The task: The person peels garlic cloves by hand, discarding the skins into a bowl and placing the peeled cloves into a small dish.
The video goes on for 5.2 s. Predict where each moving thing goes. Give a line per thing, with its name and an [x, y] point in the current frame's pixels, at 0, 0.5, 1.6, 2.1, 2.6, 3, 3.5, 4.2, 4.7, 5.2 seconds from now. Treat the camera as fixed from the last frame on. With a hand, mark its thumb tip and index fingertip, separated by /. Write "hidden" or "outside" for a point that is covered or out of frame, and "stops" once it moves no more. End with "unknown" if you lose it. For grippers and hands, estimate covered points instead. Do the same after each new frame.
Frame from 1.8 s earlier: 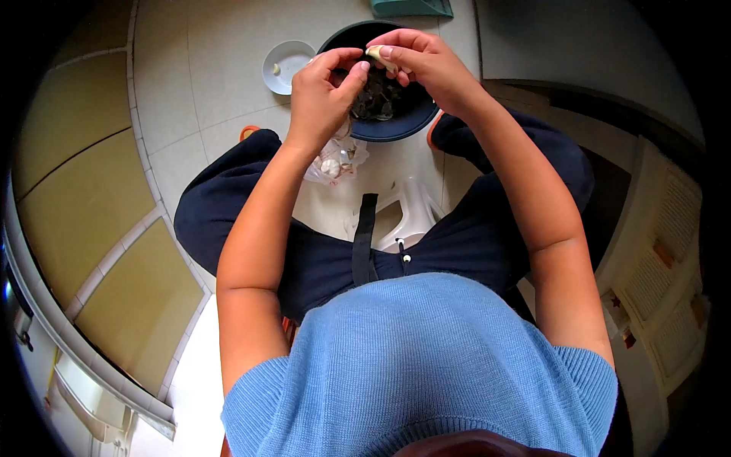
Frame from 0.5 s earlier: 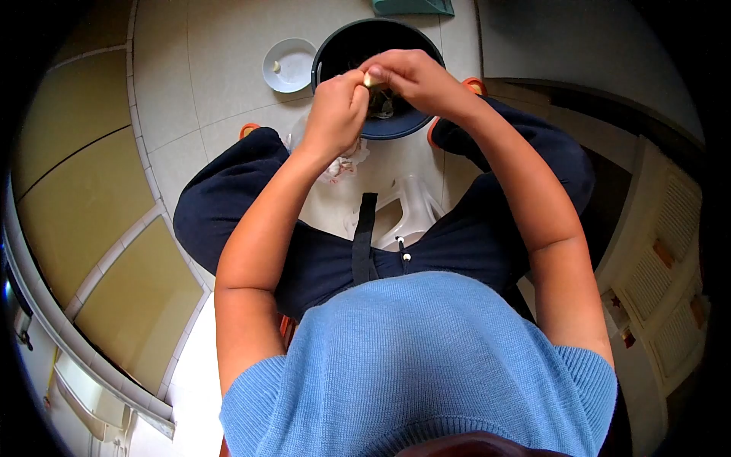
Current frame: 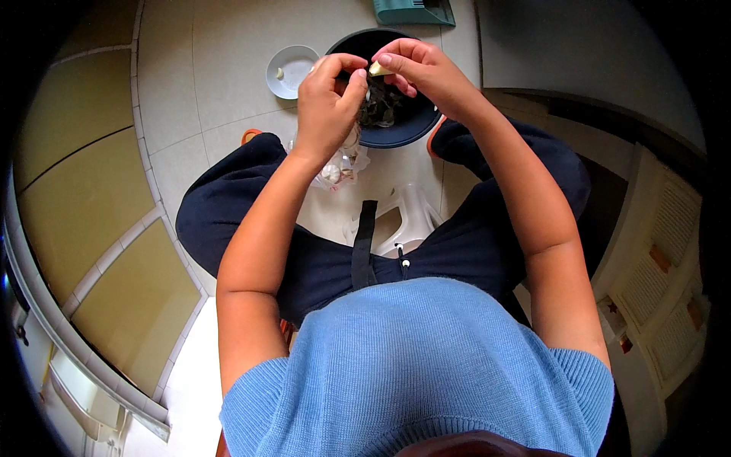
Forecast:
partial garlic bulb: [351, 135] hidden hidden hidden [332, 121] hidden hidden hidden hidden hidden
plump garlic clove: [379, 69] [384, 70] [377, 75] [382, 82] [380, 74] [387, 55] [382, 61] [379, 66] [382, 78] [384, 75]
left hand: [360, 71]/[362, 66] [370, 78]/[370, 71] [358, 71]/[353, 70] [353, 66]/[349, 65] [337, 58]/[335, 59] [361, 78]/[357, 77] [379, 79]/[368, 75] [368, 79]/[363, 80] [359, 77]/[351, 79] [347, 68]/[342, 69]
right hand: [383, 56]/[375, 67] [383, 55]/[375, 71] [374, 81]/[368, 76] [377, 87]/[369, 82] [377, 77]/[368, 69] [390, 54]/[374, 48] [387, 57]/[374, 50] [378, 68]/[372, 63] [376, 83]/[372, 75] [376, 78]/[373, 65]

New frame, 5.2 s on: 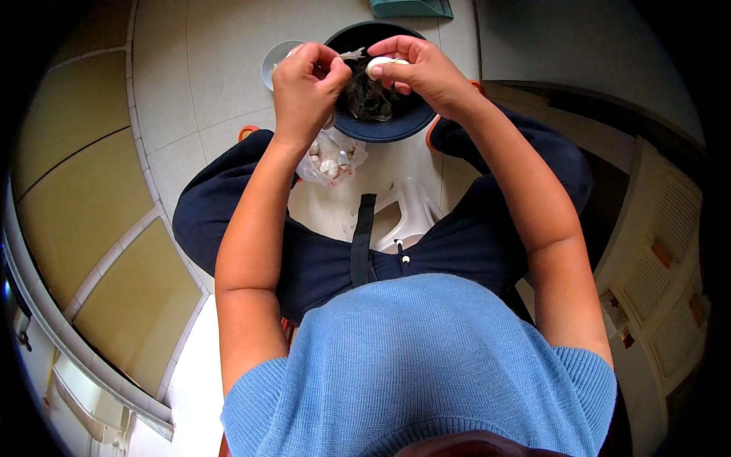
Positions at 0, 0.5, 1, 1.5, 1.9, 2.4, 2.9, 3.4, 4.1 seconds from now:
partial garlic bulb: hidden hidden hidden [346, 131] [343, 127] [338, 120] [335, 114] [343, 124] [345, 119]
plump garlic clove: [379, 67] [380, 54] [378, 50] [379, 58] [377, 61] [380, 63] [377, 58] stops
left hand: [341, 60]/[336, 62] [356, 69]/[355, 66] [365, 68]/[362, 64] [376, 70]/[377, 72] [363, 70]/[356, 75] [349, 62]/[343, 69] [338, 56]/[337, 64] [371, 64]/[361, 51] [354, 55]/[358, 60]
right hand: [371, 70]/[369, 57] [383, 42]/[373, 43] [388, 40]/[371, 38] [386, 45]/[368, 46] [374, 64]/[361, 54] [379, 64]/[360, 51] [381, 48]/[359, 47] [384, 46]/[360, 48] [375, 56]/[365, 50]

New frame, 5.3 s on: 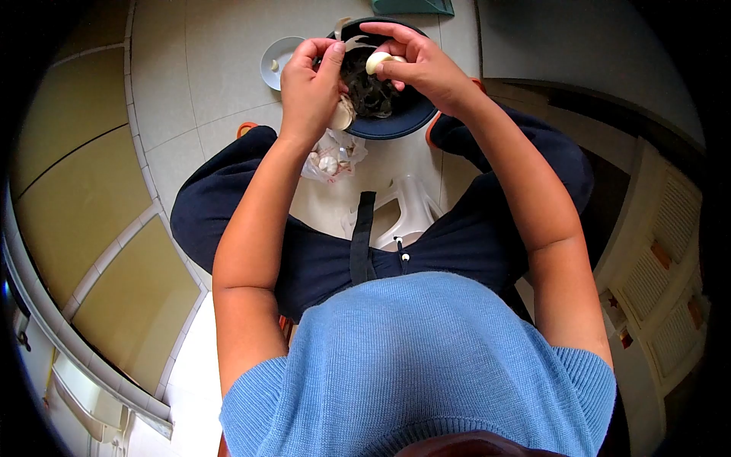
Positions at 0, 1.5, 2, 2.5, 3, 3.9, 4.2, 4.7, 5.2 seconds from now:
partial garlic bulb: [340, 113] [340, 110] [301, 108] [280, 109] [302, 97] [322, 76] [350, 56] [352, 37] [356, 39]
plump garlic clove: [378, 63] [401, 57] [360, 78] [277, 63] hidden hidden hidden hidden hidden
left hand: [345, 46]/[345, 50] [327, 43]/[336, 47] [369, 80]/[356, 65] [273, 68]/[279, 77] [291, 73]/[294, 81] [275, 13]/[289, 15] [316, 11]/[326, 6] [337, 26]/[344, 20] [362, 43]/[354, 26]
right hand: [377, 67]/[362, 36] [392, 33]/[373, 49] [391, 24]/[349, 49] [362, 54]/[352, 58] [364, 27]/[351, 37] [332, 65]/[316, 53] [361, 41]/[348, 38] [386, 28]/[369, 29] [373, 43]/[372, 32]

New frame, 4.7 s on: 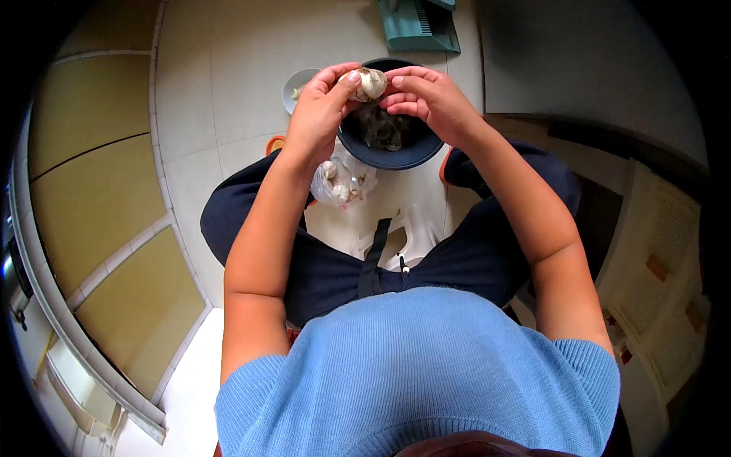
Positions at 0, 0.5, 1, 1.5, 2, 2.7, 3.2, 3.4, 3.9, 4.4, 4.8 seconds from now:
partial garlic bulb: [368, 85] [371, 86] [378, 94] [382, 113] [385, 120] [380, 120] [371, 104] stops
left hand: [356, 75]/[362, 68] [376, 92]/[370, 74] [372, 84]/[371, 82] [376, 85]/[375, 93] [379, 95]/[378, 106] [373, 92]/[376, 102] [377, 84]/[377, 92] [377, 88]/[376, 96] [374, 90]/[376, 95] [377, 88]/[381, 90] [376, 91]/[380, 90]
right hand: [396, 78]/[383, 78] [385, 91]/[385, 80] [387, 100]/[381, 91] [381, 114]/[376, 115] [386, 122]/[391, 123] [385, 114]/[389, 116] [382, 104]/[389, 101] [382, 104]/[388, 104] [382, 102]/[384, 101] [395, 76]/[391, 93] [399, 75]/[387, 89]

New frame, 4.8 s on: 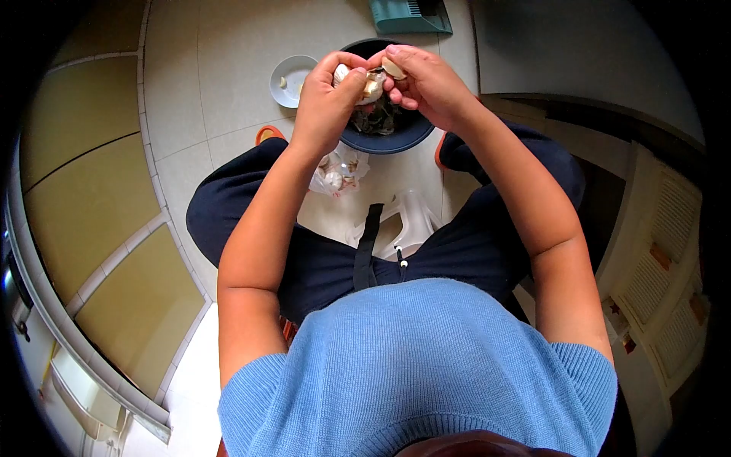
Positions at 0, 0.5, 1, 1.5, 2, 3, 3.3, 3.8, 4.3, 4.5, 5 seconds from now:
partial garlic bulb: [360, 86] [360, 94] [360, 94] [355, 94] [367, 107] [377, 113] [379, 115] [374, 107] [363, 101] [359, 99] [349, 93]
slender garlic clove: [393, 67] [393, 59] [383, 67] [375, 71] [376, 75] [385, 92] [393, 78] [396, 88] [395, 103] [396, 101] [399, 96]
left hand: [364, 70]/[369, 69] [374, 75]/[374, 72] [378, 78]/[372, 76] [368, 77]/[366, 76] [372, 81]/[375, 80] [382, 99]/[380, 97] [386, 92]/[387, 92] [383, 88]/[386, 82] [390, 108]/[389, 102] [390, 107]/[386, 102] [367, 83]/[362, 82]
right hand: [388, 53]/[376, 68] [399, 52]/[387, 54] [389, 57]/[379, 54] [378, 66]/[367, 63] [376, 62]/[362, 66] [375, 68]/[390, 76] [385, 53]/[387, 74] [386, 57]/[393, 88] [377, 66]/[387, 100] [372, 67]/[380, 102] [381, 57]/[393, 94]

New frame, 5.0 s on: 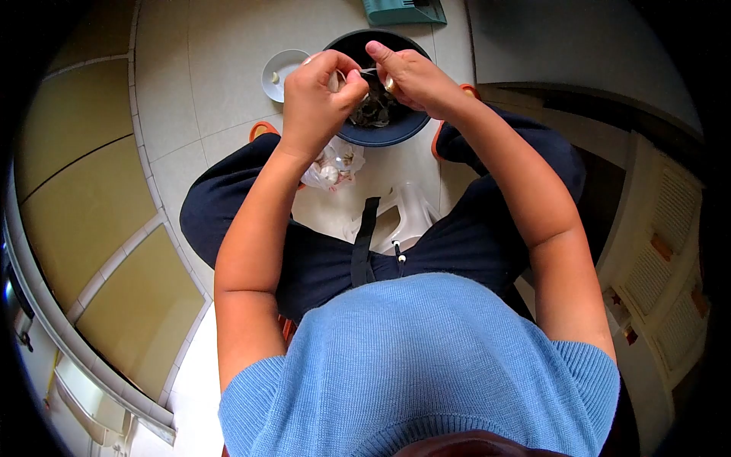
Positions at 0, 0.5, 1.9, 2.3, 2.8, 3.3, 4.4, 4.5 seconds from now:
partial garlic bulb: [337, 83] [357, 100] [347, 86] [348, 88] [348, 88] [353, 92] stops
slender garlic clove: [391, 85] [390, 67] [364, 55] [368, 60] [369, 60] [366, 68] [357, 61] [358, 62]
left hand: [356, 72]/[351, 71] [372, 81]/[363, 82] [356, 55]/[359, 51] [360, 61]/[361, 53] [360, 60]/[362, 52] [368, 65]/[376, 58] [347, 56]/[352, 46] [348, 57]/[354, 47]
right hand: [370, 45]/[384, 82] [377, 36]/[381, 60] [381, 52]/[376, 58] [381, 64]/[382, 69] [379, 63]/[384, 70] [385, 62]/[394, 59] [374, 71]/[370, 60] [374, 73]/[372, 61]

